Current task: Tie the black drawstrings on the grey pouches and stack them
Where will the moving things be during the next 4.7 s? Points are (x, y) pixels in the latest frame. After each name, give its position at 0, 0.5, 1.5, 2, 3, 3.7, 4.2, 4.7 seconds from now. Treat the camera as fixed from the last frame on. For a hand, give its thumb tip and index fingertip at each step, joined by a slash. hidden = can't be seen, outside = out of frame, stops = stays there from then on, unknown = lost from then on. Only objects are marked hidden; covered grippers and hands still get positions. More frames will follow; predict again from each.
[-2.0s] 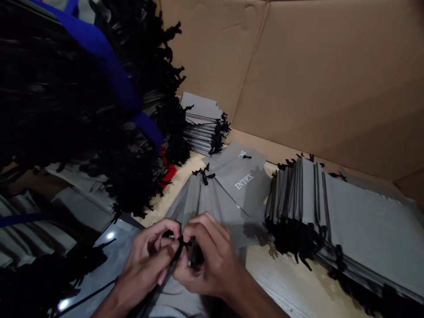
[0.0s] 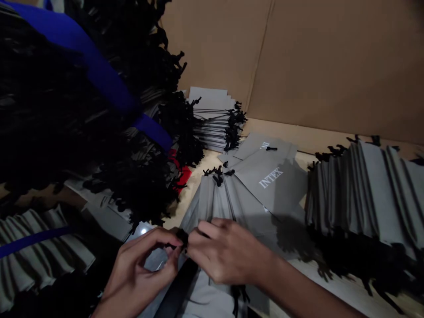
small black hand tool: hidden hidden hidden hidden (241, 235) (254, 256) hidden hidden
left hand: (179, 247)/(180, 249) (182, 254)/(177, 232) (165, 241)/(172, 252) (181, 241)/(167, 270) (190, 246)/(191, 228) (181, 235)/(184, 219) (181, 233)/(179, 226) (182, 232)/(179, 226)
right hand: (191, 250)/(198, 257) (192, 249)/(196, 252) (197, 241)/(204, 250) (202, 241)/(204, 247) (217, 231)/(214, 236) (236, 249)/(224, 232) (206, 248)/(211, 245) (190, 236)/(184, 230)

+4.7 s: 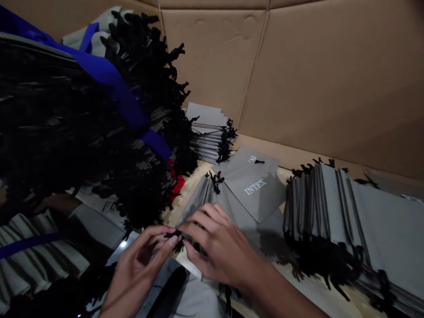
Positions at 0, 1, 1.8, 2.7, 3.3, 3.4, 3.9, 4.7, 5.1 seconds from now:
bunch of grey drawstring pouches: (204, 208) (207, 208) (207, 210) (206, 210) (202, 218) (205, 219) (208, 217) (213, 214) (214, 212)
left hand: (177, 238)/(174, 232) (172, 241)/(173, 230) (168, 241)/(170, 246) (170, 236)/(168, 238) (170, 243)/(177, 236) (171, 246)/(177, 237) (189, 252)/(190, 248) (191, 245)/(192, 243) (190, 247)/(188, 243)
right hand: (184, 241)/(179, 235) (177, 232)/(179, 233) (177, 236)/(182, 240) (173, 237)/(178, 233) (212, 247)/(201, 242) (218, 251)/(208, 246) (202, 232)/(199, 234) (206, 242)/(195, 237) (201, 250)/(198, 249)

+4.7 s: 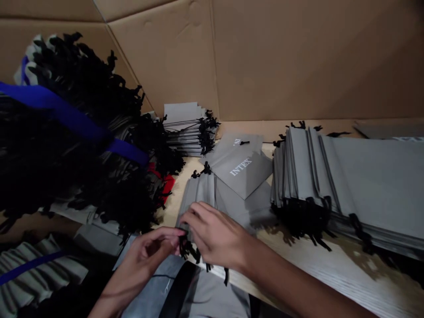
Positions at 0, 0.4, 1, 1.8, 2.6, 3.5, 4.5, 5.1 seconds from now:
left hand: (179, 237)/(183, 236) (180, 240)/(180, 236) (179, 241)/(185, 236) (177, 241)/(177, 231) (180, 243)/(171, 233) (180, 244)/(183, 238) (184, 243)/(177, 251) (180, 229)/(182, 244)
right hand: (195, 232)/(184, 230) (190, 240)/(186, 239) (189, 235)/(186, 236) (184, 237)/(184, 231) (189, 236)/(187, 233) (192, 238)/(186, 236) (188, 247)/(184, 244) (185, 241)/(179, 238)

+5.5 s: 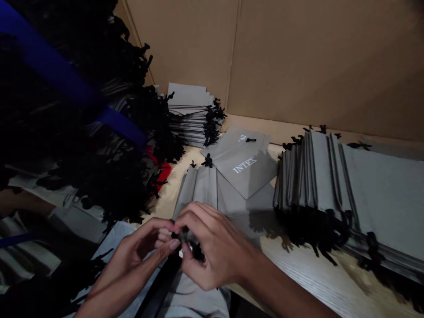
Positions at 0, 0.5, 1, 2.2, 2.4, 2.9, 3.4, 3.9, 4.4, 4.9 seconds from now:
bunch of grey drawstring pouches: (197, 198) (195, 200) (192, 202) (195, 201) (195, 201) (214, 193) (203, 200) (199, 200) (201, 202) (196, 213)
left hand: (178, 240)/(177, 231) (164, 238)/(170, 234) (159, 235)/(156, 240) (165, 236)/(162, 228) (164, 235)/(163, 237) (129, 222)/(125, 230) (149, 225)/(155, 221) (176, 228)/(174, 227) (170, 226)/(170, 233) (175, 230)/(177, 214)
right hand: (187, 248)/(173, 234) (172, 233)/(165, 229) (171, 234)/(173, 241) (165, 235)/(168, 235) (168, 235)/(171, 237) (186, 212)/(191, 220) (179, 218)/(183, 223) (178, 224)/(183, 229) (180, 228)/(186, 237) (193, 200)/(179, 199)

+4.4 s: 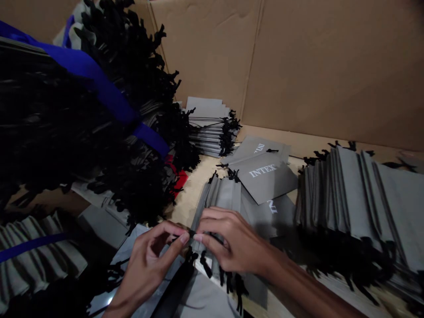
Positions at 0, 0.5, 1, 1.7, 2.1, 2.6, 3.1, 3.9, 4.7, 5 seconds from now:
bunch of grey drawstring pouches: (219, 212) (214, 223) (219, 216) (217, 217) (219, 218) (216, 218) (214, 218) (214, 215) stops
left hand: (189, 233)/(188, 240) (193, 238)/(194, 222) (200, 247)/(213, 221) (194, 249)/(205, 232) (201, 250)/(204, 241) (201, 273)/(201, 257) (194, 272)/(209, 273) (193, 259)/(196, 247) (192, 260)/(188, 248) (191, 265)/(190, 250)
right hand: (198, 236)/(204, 247) (213, 210)/(200, 207) (241, 206)/(236, 187) (223, 233)/(209, 228) (227, 234)/(211, 234) (224, 235)/(211, 235) (228, 259)/(210, 236) (206, 271)/(198, 259) (206, 260)/(204, 257) (208, 263)/(205, 256)

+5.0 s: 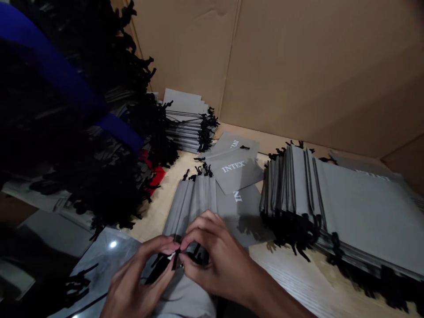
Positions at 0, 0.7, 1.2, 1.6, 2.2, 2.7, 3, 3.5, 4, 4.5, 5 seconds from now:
small black hand tool: (198, 254) (196, 255) (196, 258) (197, 262) hidden hidden hidden hidden (194, 263) (203, 252) (203, 252)
left hand: (168, 262)/(166, 247) (169, 262)/(163, 238) (170, 262)/(166, 239) (172, 259)/(170, 237) (174, 259)/(169, 242) (174, 263)/(156, 269) (178, 263)/(155, 268) (180, 260)/(149, 263) (173, 239)/(145, 247) (140, 284)/(107, 299) outside
right hand: (184, 257)/(181, 251) (186, 254)/(184, 249) (187, 256)/(184, 249) (190, 256)/(184, 252) (187, 259)/(185, 256) (181, 267)/(179, 254) (182, 267)/(181, 258) (187, 266)/(178, 260) (188, 252)/(187, 261) (195, 246)/(197, 255) (196, 242)/(198, 253)

